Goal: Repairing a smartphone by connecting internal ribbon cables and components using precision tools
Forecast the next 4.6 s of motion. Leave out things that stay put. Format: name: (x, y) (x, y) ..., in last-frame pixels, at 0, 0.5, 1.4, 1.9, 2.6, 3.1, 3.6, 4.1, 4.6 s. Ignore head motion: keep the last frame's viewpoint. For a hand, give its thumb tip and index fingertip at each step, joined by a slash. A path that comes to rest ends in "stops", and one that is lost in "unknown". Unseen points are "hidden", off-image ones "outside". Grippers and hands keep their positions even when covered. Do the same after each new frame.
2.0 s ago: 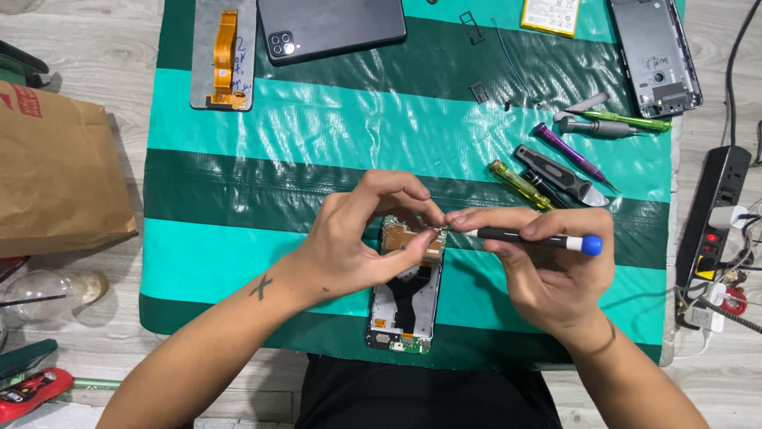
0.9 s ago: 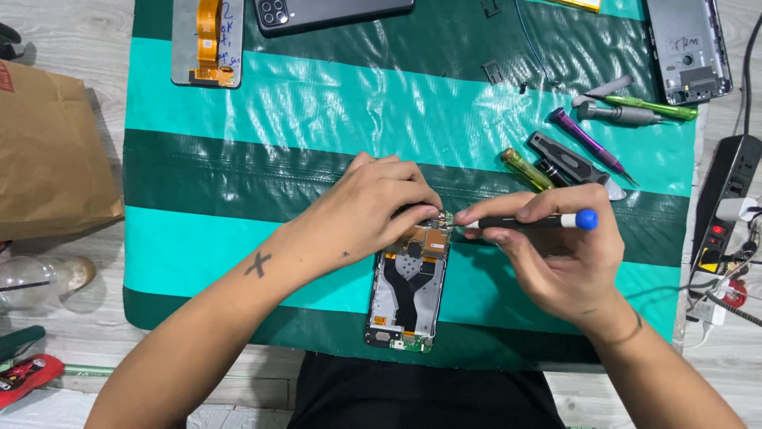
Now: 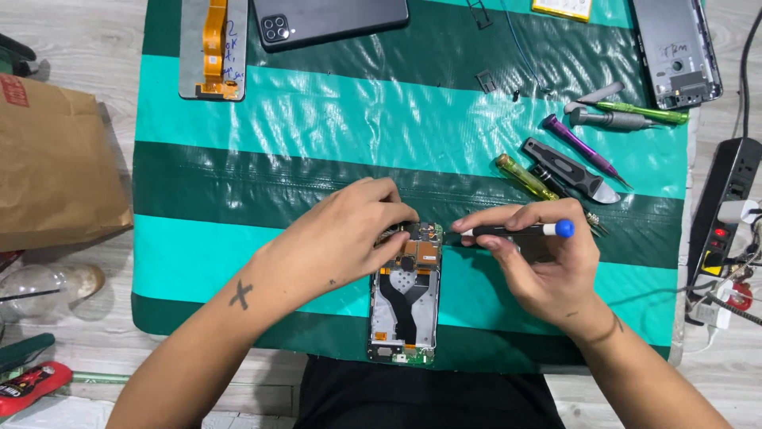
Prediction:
opened smartphone with exposed circuitry: (405, 293) (435, 295) (430, 298) (429, 296) stops
black precision screwdriver with blue cap: (508, 232) (506, 238) (487, 248) (480, 247) (477, 245) (469, 242) (460, 242) (443, 245) (448, 240)
left hand: (405, 236)/(416, 219) (421, 235)/(426, 223) (433, 229)/(434, 231) stops
right hand: (490, 235)/(518, 228) (481, 243)/(508, 234) (453, 248)/(469, 249) (446, 249)/(462, 249) (442, 242)/(458, 246) (439, 243)/(454, 241) (435, 243)/(447, 238) (429, 244)/(426, 230) (437, 240)/(449, 223)

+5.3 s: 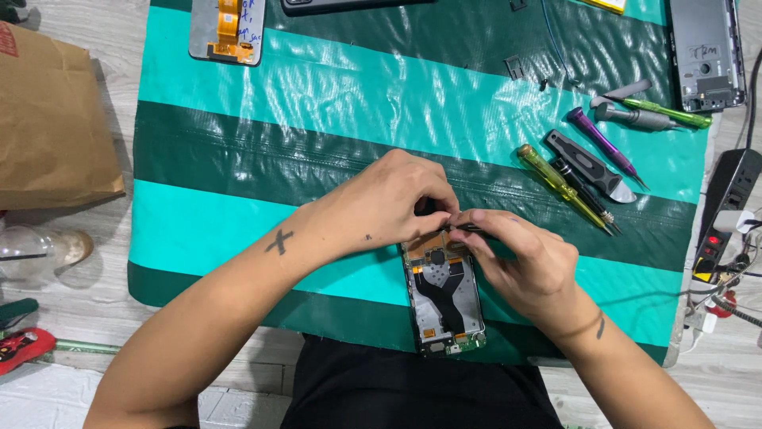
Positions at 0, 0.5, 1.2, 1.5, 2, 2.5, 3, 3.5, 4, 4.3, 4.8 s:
black precision screwdriver with blue cap: (473, 228) (476, 227) (473, 227) (476, 226) (468, 228) (477, 230) (473, 231) (477, 231) (491, 227) (488, 225) (484, 225)
right hand: (457, 229)/(470, 212) (465, 229)/(479, 212) (459, 227)/(469, 210) (464, 225)/(479, 205) (449, 231)/(456, 204) (472, 228)/(479, 210) (466, 229)/(470, 214) (470, 225)/(478, 210) (474, 225)/(491, 204) (472, 224)/(489, 203) (472, 228)/(482, 203)

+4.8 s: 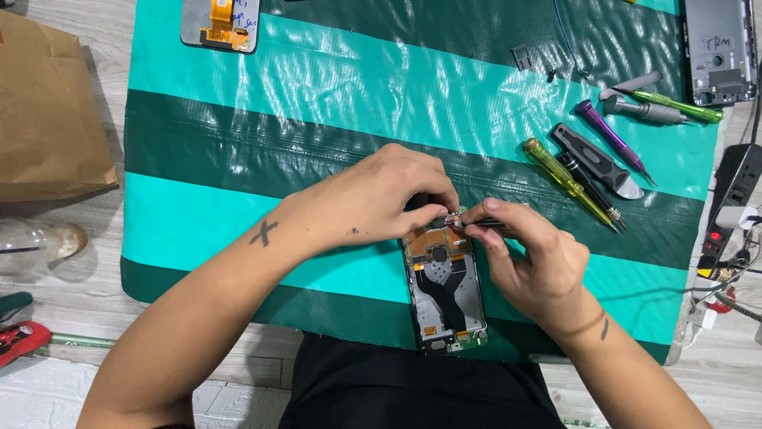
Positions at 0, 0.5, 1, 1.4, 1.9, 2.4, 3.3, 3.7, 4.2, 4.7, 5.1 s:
black precision screwdriver with blue cap: (489, 223) (483, 226) (475, 226) (472, 229) (470, 227) (470, 226) (473, 229) (475, 228) (473, 233) hidden hidden
left hand: (447, 210)/(447, 213) (440, 224)/(441, 224) (440, 230)/(440, 227) (439, 228)/(438, 225) (437, 227)/(436, 227) (436, 227)/(436, 227) (437, 229)/(436, 225) (437, 229)/(436, 228) (443, 234)/(439, 227) (443, 236)/(434, 230) (444, 236)/(434, 232)
right hand: (477, 225)/(488, 200) (471, 224)/(485, 203) (470, 229)/(477, 208) (480, 226)/(464, 222) (482, 226)/(466, 218) (483, 226)/(468, 214) (479, 228)/(480, 219) (478, 226)/(479, 217) (472, 232)/(461, 220) (481, 230)/(461, 237) (477, 236)/(457, 233)

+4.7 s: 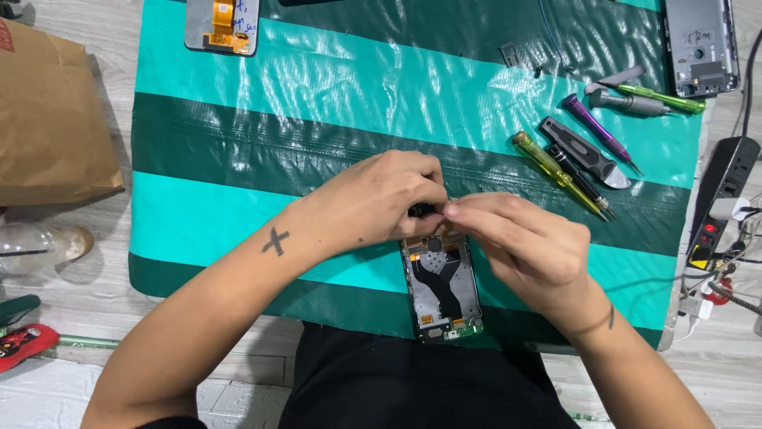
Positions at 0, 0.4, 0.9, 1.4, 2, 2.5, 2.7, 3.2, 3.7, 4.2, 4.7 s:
left hand: (436, 224)/(427, 218) (437, 224)/(428, 221) (440, 226)/(429, 217) (432, 222)/(434, 214) (431, 223)/(438, 213) (434, 225)/(439, 212) (432, 222)/(438, 214) (433, 221)/(444, 213) (434, 221)/(452, 213) stops
right hand: (468, 212)/(450, 219) (465, 217)/(445, 214) (463, 221)/(440, 228) (458, 215)/(443, 212) (453, 217)/(448, 221) (461, 214)/(454, 208) (472, 211)/(450, 193) (465, 213)/(450, 195) (467, 216)/(457, 202) (470, 217)/(450, 206) (460, 213)/(468, 186)

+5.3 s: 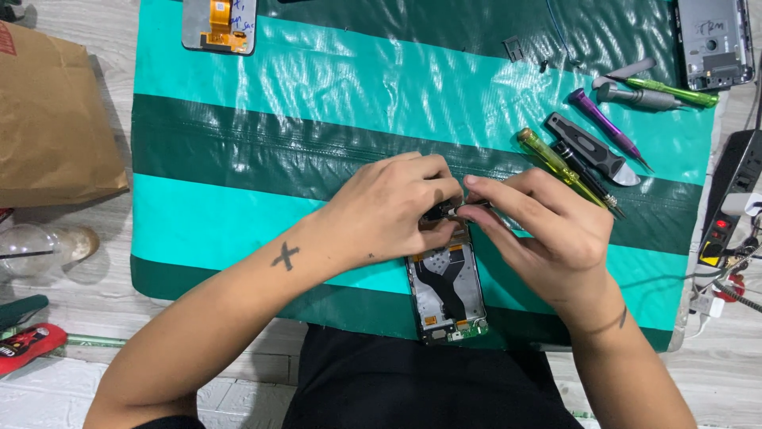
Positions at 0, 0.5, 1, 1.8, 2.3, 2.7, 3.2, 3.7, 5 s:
black precision screwdriver with blue cap: (476, 206) (465, 213) (462, 214) (457, 214) hidden hidden hidden hidden hidden
left hand: (450, 221)/(451, 202) (447, 225)/(440, 207) (452, 223)/(443, 209) (435, 229)/(450, 211) (439, 225)/(444, 209) (451, 219)/(446, 208) (451, 224)/(446, 201) (450, 220)/(430, 213) (462, 221)/(443, 210)
right hand: (465, 209)/(473, 179) (480, 216)/(458, 202) (480, 219)/(457, 206) (473, 221)/(455, 200) (469, 223)/(446, 205) (466, 221)/(457, 201) (465, 214)/(458, 193) (471, 207)/(463, 186) (473, 215)/(460, 212)

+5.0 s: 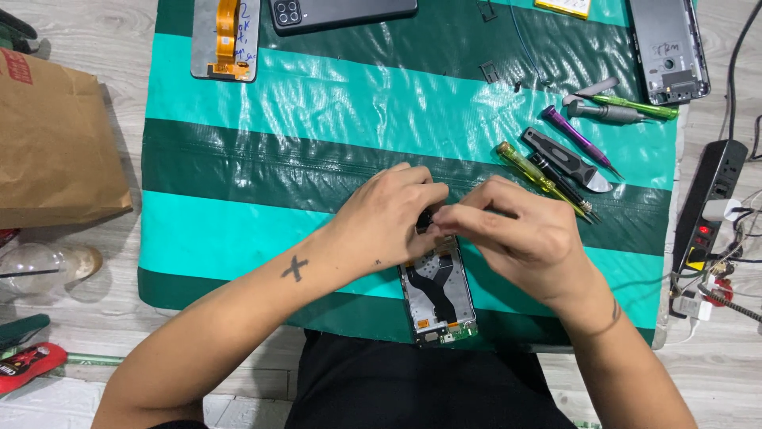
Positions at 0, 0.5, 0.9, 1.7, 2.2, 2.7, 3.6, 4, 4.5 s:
black precision screwdriver with blue cap: hidden hidden (588, 97) (352, 57) (345, 71) (467, 220) (465, 217) (466, 222) (464, 215)
left hand: (447, 227)/(429, 218) (446, 237)/(428, 218) (447, 220)/(438, 218) (435, 243)/(441, 199) (415, 257)/(423, 202) (417, 259)/(418, 207) (415, 273)/(415, 211) (412, 280)/(416, 211) (412, 281)/(419, 205)
right hand: (451, 218)/(439, 215) (463, 240)/(444, 225) (582, 112)/(571, 68) (353, 57)/(359, 53) (348, 69)/(359, 53) (450, 225)/(456, 215) (453, 218)/(451, 213) (454, 218)/(452, 213) (461, 216)/(450, 214)

